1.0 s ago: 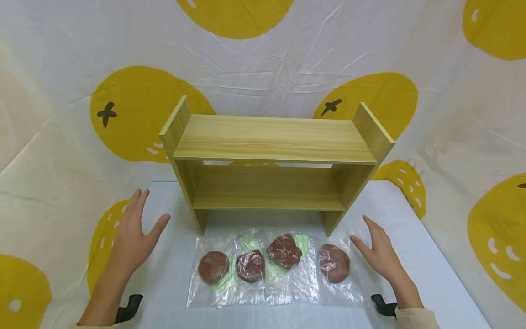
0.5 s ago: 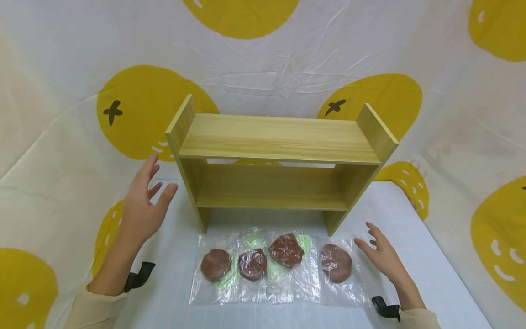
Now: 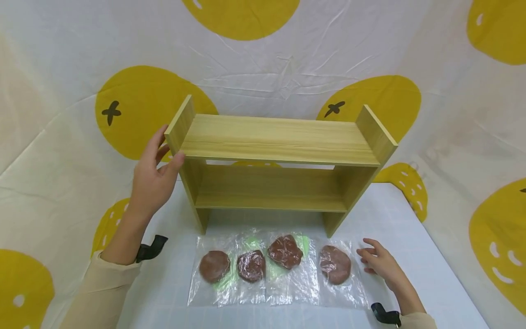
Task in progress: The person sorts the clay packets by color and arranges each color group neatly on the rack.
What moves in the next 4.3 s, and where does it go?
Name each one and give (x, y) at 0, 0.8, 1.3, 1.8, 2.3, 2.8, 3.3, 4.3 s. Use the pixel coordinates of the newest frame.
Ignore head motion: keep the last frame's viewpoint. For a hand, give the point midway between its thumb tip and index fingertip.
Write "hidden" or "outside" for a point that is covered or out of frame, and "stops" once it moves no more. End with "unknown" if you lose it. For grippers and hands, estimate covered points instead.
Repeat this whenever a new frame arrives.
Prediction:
brown clay in clear bag: (339, 270) (339, 270) (340, 268) (340, 268) (340, 267) (338, 264) (334, 258) (274, 234)
right hand: (363, 246) (356, 257) (359, 254) (354, 254) (352, 261) (352, 258) (349, 252) (289, 229)

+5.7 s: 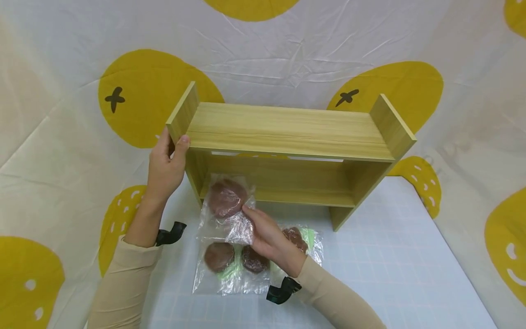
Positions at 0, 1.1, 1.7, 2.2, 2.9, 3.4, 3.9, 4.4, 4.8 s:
brown clay in clear bag: (227, 206) (224, 187) (225, 181) stops
right hand: (237, 206) (227, 217) (222, 212) (228, 216) (274, 227) (306, 234) (318, 246) (316, 247) (312, 249)

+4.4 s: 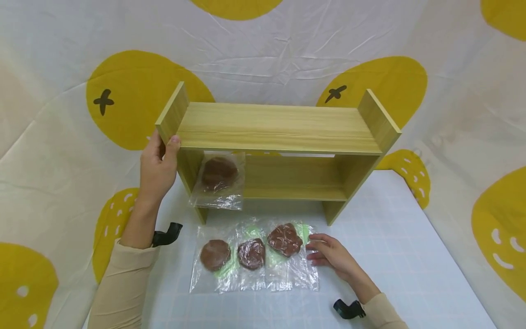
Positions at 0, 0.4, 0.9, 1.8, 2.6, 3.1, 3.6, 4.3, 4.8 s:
lumpy brown clay in clear bag: (286, 247) (286, 247) (284, 247) (285, 243) (285, 241) (283, 240) (280, 235) (254, 201) (249, 189)
right hand: (310, 243) (306, 244) (303, 255) (301, 247) (300, 245) (298, 245) (299, 238) (271, 205) (266, 198)

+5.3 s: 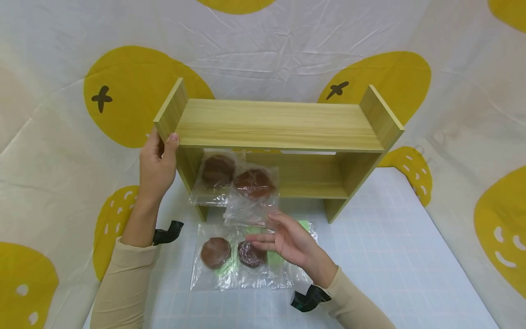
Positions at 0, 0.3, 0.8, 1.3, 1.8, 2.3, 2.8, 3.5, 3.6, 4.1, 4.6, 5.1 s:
lumpy brown clay in clear bag: (253, 191) (254, 190) (255, 182) (255, 180) (256, 175) stops
right hand: (266, 212) (262, 217) (264, 212) (261, 217) (259, 207) (260, 206) (266, 216) (285, 239) (287, 242) (285, 245) (270, 258) (273, 254)

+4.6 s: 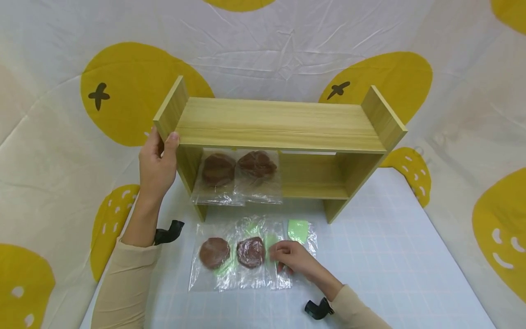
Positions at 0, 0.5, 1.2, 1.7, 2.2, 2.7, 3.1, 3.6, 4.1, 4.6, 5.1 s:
brown clay in clear bag: (251, 252) (255, 250) (261, 248) (282, 252) (299, 249) (306, 232) (296, 206) (288, 191) (288, 188) (289, 178) (289, 176)
right hand: (270, 259) (273, 255) (273, 253) (294, 256) (312, 257) (317, 239) (308, 215) (300, 211) (295, 219) (295, 206) (297, 201)

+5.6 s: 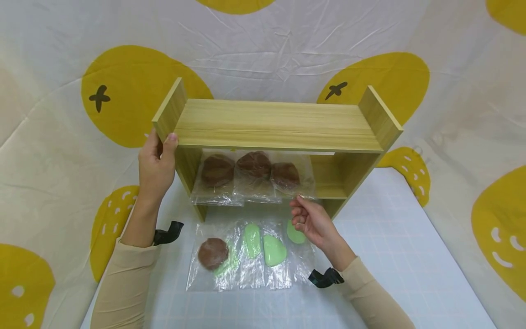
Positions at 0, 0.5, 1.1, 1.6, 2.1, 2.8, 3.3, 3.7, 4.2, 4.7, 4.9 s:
round brown clay in clear bag: (213, 254) (213, 254) (213, 254) (213, 254) (210, 254) (221, 248) (229, 245) (240, 244) (245, 241) (252, 241) (260, 240)
right hand: (294, 203) (272, 224) (240, 247) (231, 252) (226, 253) (233, 244) (240, 239) (255, 235) (259, 245) (268, 245) (277, 243)

